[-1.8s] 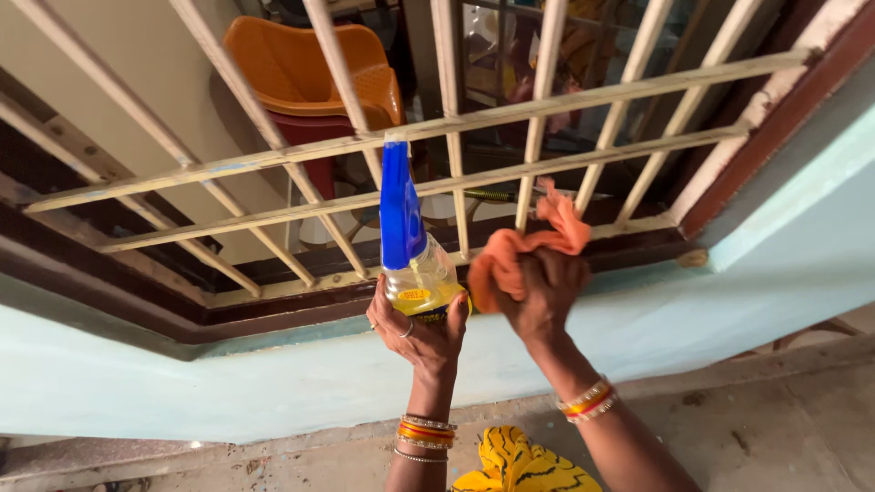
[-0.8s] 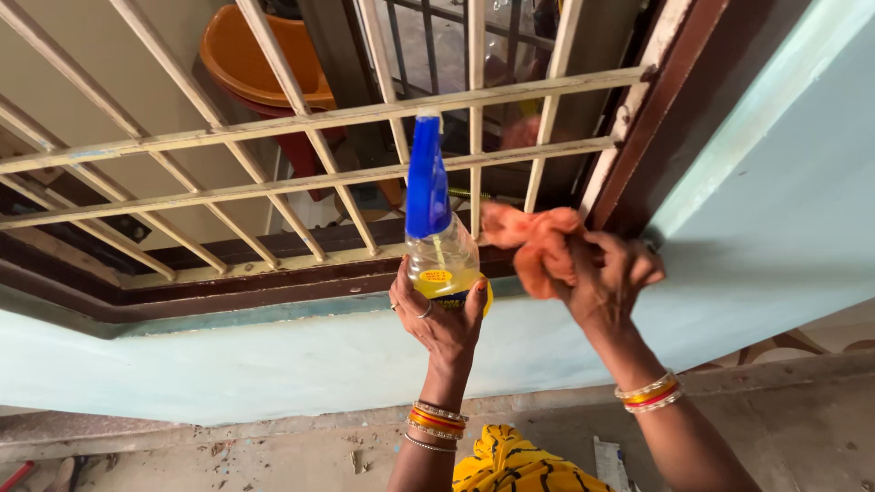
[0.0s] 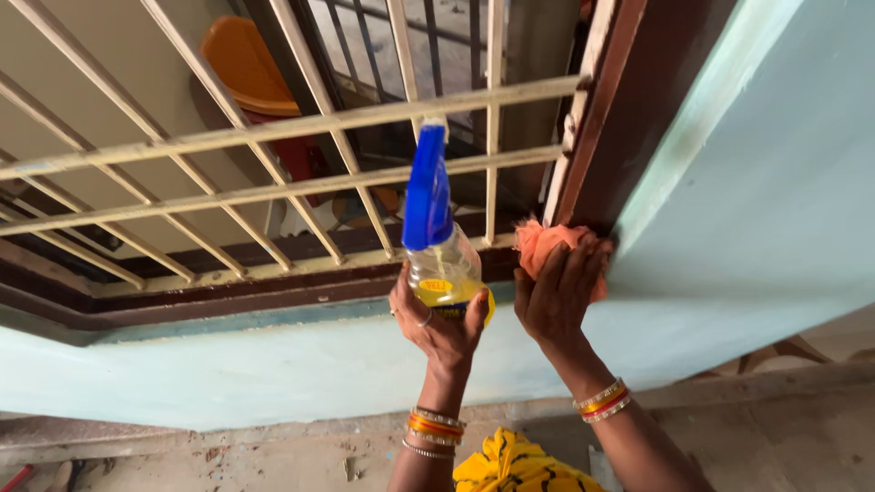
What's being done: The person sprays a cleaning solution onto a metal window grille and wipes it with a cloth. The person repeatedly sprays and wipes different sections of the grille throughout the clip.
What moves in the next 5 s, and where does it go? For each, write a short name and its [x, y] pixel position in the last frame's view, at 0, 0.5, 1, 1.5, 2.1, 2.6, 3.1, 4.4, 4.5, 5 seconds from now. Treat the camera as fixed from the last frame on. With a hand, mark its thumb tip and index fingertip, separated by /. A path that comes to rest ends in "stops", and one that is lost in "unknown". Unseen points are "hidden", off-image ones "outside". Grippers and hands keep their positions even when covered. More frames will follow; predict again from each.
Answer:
spray bottle with blue trigger head: [437, 243] [434, 252] [429, 255] [431, 255] [447, 262] [342, 279] [319, 275] [297, 269] [295, 267] [292, 274]
orange cloth: [558, 250] [571, 201] [589, 152] [560, 227] [549, 262] [478, 274] [458, 267] [416, 280] [410, 282] [402, 282]
left hand: [488, 289]/[405, 267] [489, 298]/[400, 289] [487, 300]/[398, 276] [489, 301]/[402, 272] [492, 310]/[408, 292] [410, 318]/[331, 296] [385, 315]/[303, 296] [342, 312]/[266, 290] [341, 314]/[267, 289] [330, 321]/[258, 290]
right hand: [514, 264]/[563, 234] [529, 223]/[602, 195] [546, 187]/[618, 147] [525, 256]/[582, 215] [522, 287]/[543, 256] [465, 301]/[444, 283] [419, 279]/[432, 270] [384, 272]/[398, 278] [374, 277]/[391, 279] [369, 268]/[381, 274]

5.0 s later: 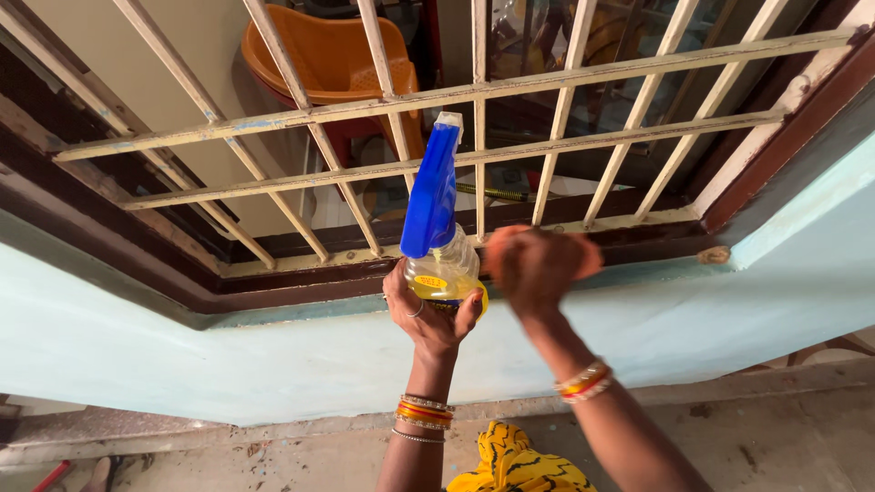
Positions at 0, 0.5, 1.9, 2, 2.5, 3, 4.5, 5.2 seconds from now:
spray bottle with blue trigger head: [439, 242] [458, 238] [463, 240] [453, 242] [353, 248] [350, 261] [259, 262] [252, 264]
orange cloth: [540, 251] [626, 241] [567, 246] [544, 247] [540, 254] [519, 255] [466, 268] [454, 274]
left hand: [482, 292]/[403, 260] [502, 287]/[422, 256] [506, 287]/[429, 258] [500, 291]/[422, 257] [406, 304]/[330, 271] [394, 313]/[319, 274] [312, 311]/[237, 287] [303, 313]/[220, 290]
right hand: [503, 237]/[513, 244] [588, 222]/[608, 228] [530, 238]/[545, 242] [503, 245]/[515, 245] [505, 243]/[518, 243] [493, 248]/[504, 257] [442, 248]/[451, 262] [432, 252]/[443, 261]

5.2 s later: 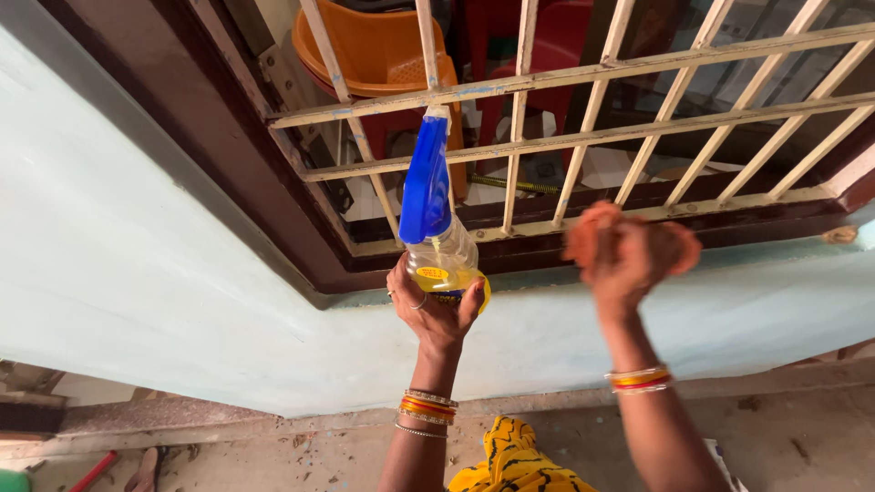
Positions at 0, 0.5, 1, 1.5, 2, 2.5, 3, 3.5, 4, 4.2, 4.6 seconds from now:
spray bottle with blue trigger head: [436, 228] [435, 234] [435, 237] [433, 233] [436, 233] [429, 240] [351, 249] [328, 255] [316, 264] [338, 259] [293, 268]
orange cloth: [626, 239] [599, 242] [520, 252] [536, 246] [606, 246] [564, 250] [461, 262] [454, 263] [503, 256] [431, 265] [453, 263]
left hand: [484, 278]/[406, 254] [479, 281]/[402, 253] [481, 287]/[403, 257] [483, 282]/[408, 255] [488, 285]/[412, 256] [476, 290]/[399, 254] [403, 302]/[327, 268] [383, 306]/[299, 280] [363, 305]/[281, 277] [365, 301]/[291, 284] [345, 309]/[266, 286]
right hand: [601, 217]/[610, 227] [575, 224]/[585, 235] [489, 255]/[497, 243] [505, 248]/[516, 241] [575, 231]/[580, 238] [533, 250]/[543, 250] [422, 266]/[427, 258] [419, 260]/[428, 251] [484, 239]/[495, 247] [402, 260]/[413, 262] [430, 251]/[445, 258]

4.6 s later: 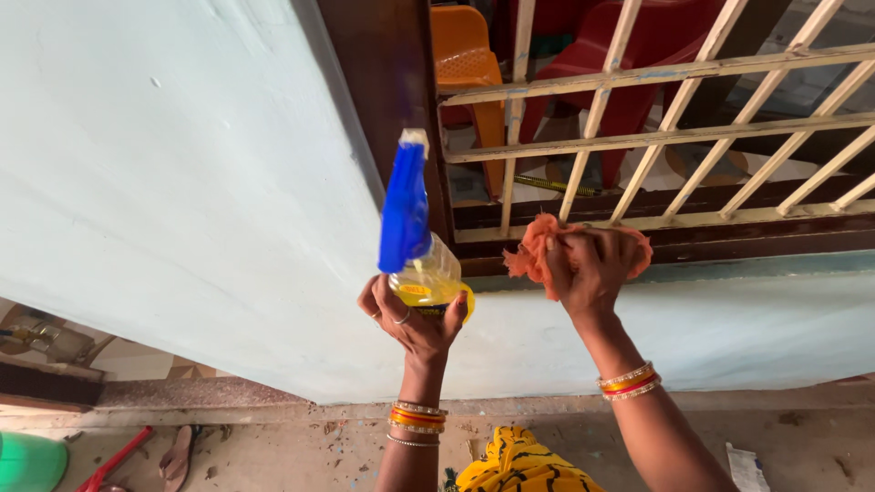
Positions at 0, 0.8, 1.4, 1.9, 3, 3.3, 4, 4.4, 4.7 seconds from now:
spray bottle with blue trigger head: [417, 250] [374, 251] [379, 256] [349, 260] [353, 238] [373, 241] [406, 250] [446, 233] [467, 231]
orange cloth: [569, 250] [495, 265] [468, 250] [438, 224] [446, 202] [479, 241] [511, 233] [493, 211] [515, 182]
left hand: [467, 292]/[390, 267] [428, 297]/[354, 270] [419, 307]/[346, 268] [399, 321]/[326, 274] [415, 306]/[333, 259] [445, 303]/[365, 244] [471, 293]/[393, 247] [499, 272]/[422, 235] [516, 274]/[441, 236]
right hand: [545, 238]/[559, 246] [458, 277]/[472, 259] [411, 277]/[402, 251] [397, 241]/[399, 237] [425, 230]/[411, 213] [446, 300]/[434, 263] [519, 244]/[544, 216] [496, 221]/[496, 202] [494, 178]/[488, 162]

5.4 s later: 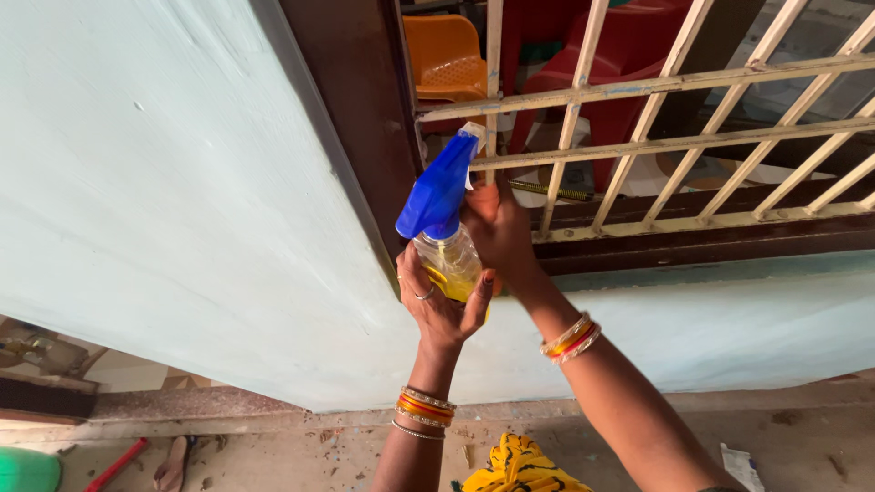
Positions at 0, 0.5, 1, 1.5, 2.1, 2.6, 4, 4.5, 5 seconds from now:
orange cloth: [484, 202] [486, 195] [487, 186] [480, 219] [481, 224] [484, 191] [483, 201] [485, 186] [483, 205]
right hand: [465, 204]/[476, 175] [464, 200]/[472, 178] [474, 192]/[470, 169] [466, 171]/[465, 164] [469, 183]/[459, 162] [468, 174]/[474, 176] [469, 204]/[476, 185] [472, 192]/[470, 169] [461, 209]/[478, 187]

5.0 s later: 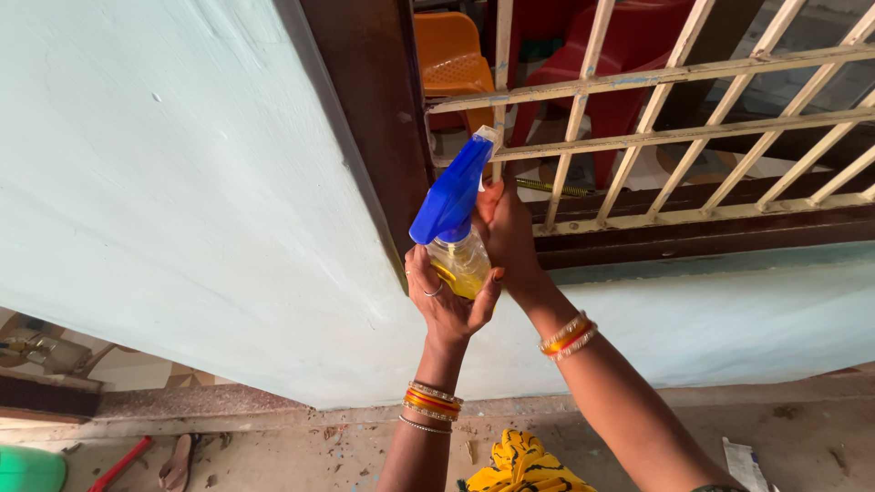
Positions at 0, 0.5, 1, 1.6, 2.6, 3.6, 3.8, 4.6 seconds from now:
spray bottle with blue trigger head: [453, 235] [450, 238] [447, 236] [450, 235] [449, 242] [442, 239] [444, 240] [502, 212]
orange cloth: [489, 200] [495, 184] [487, 181] [492, 180] [483, 209] [558, 244] [533, 184] [549, 210]
left hand: [501, 270]/[421, 242] [497, 272]/[421, 243] [494, 268]/[418, 243] [498, 267]/[418, 243] [495, 273]/[418, 248] [489, 270]/[420, 240] [493, 272]/[422, 242] [551, 249]/[478, 223]
right hand: [468, 204]/[484, 182] [480, 184]/[493, 154] [479, 185]/[499, 149] [471, 185]/[483, 148] [471, 230]/[482, 198] [558, 248]/[553, 216] [518, 184]/[523, 173] [540, 217]/[553, 184]

